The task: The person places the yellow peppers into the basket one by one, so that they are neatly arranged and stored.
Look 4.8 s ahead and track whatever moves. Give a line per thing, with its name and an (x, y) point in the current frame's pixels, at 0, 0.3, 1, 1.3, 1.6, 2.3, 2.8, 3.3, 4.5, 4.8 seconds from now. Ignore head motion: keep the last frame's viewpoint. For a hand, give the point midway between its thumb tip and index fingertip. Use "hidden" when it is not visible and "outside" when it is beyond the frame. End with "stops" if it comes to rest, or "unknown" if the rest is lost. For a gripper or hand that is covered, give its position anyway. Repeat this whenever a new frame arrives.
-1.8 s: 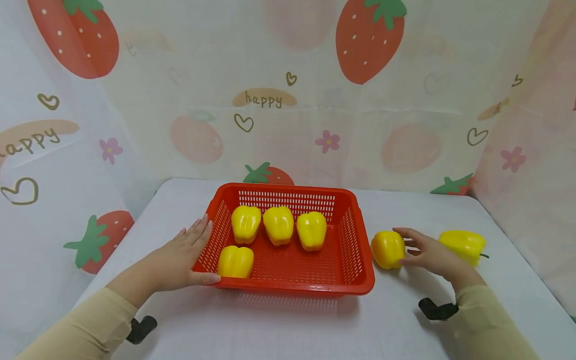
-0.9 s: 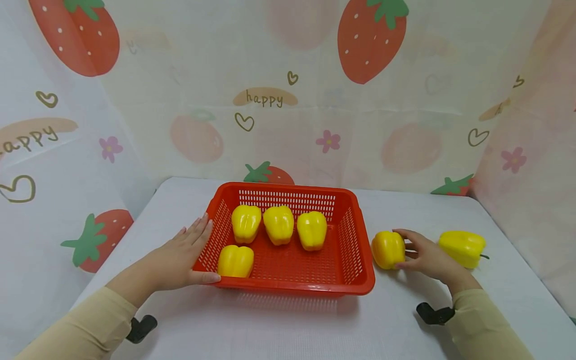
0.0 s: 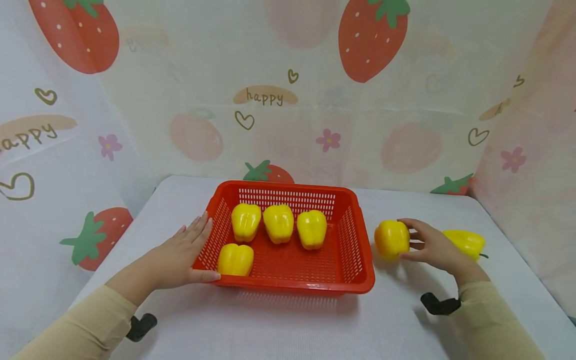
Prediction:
yellow bell pepper: (392, 240) (395, 231) (388, 208) (377, 203) (357, 199) (315, 203) (289, 212) (275, 225) (272, 249) (274, 256)
right hand: (385, 233) (388, 226) (382, 205) (372, 201) (353, 196) (313, 200) (289, 208) (274, 220) (271, 242) (272, 249)

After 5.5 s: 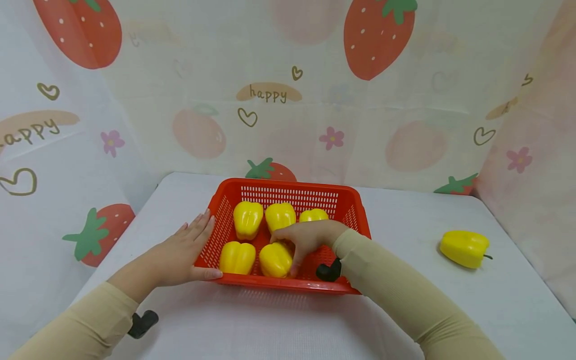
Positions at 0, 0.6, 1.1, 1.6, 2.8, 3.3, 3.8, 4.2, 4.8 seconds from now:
right hand: (275, 255) (281, 251) (285, 251) (287, 252) (290, 223) (320, 205) (357, 200) (388, 199) (430, 212)

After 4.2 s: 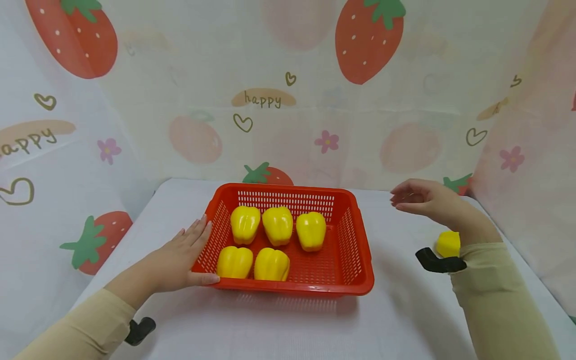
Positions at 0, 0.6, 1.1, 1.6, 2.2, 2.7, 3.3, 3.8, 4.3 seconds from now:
yellow bell pepper: (449, 245) (449, 245) (449, 245) (449, 245) (460, 250) (463, 252) (459, 249) (455, 248) hidden
right hand: (382, 201) (424, 212) (443, 220) (453, 226) (459, 235) (468, 241) (461, 238) (457, 235) unknown

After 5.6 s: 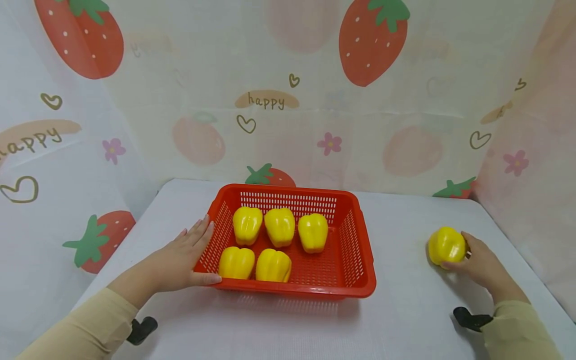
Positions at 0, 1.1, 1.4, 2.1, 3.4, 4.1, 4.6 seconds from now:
yellow bell pepper: (446, 247) (420, 214) (405, 206) (363, 203) (314, 234) (310, 257) (311, 266)
right hand: (436, 243) (409, 211) (396, 204) (357, 202) (308, 229) (305, 250) (305, 259)

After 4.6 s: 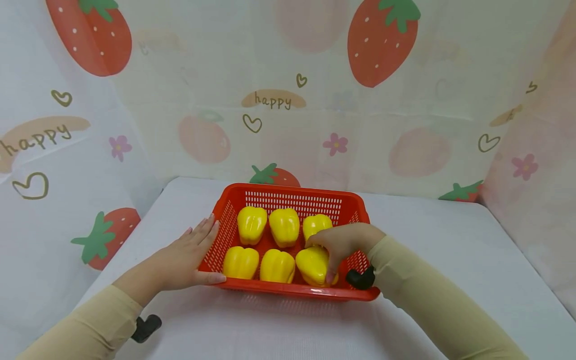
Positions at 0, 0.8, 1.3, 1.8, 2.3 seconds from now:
right hand: (309, 259) (310, 258) (315, 258) (315, 257) (315, 242)

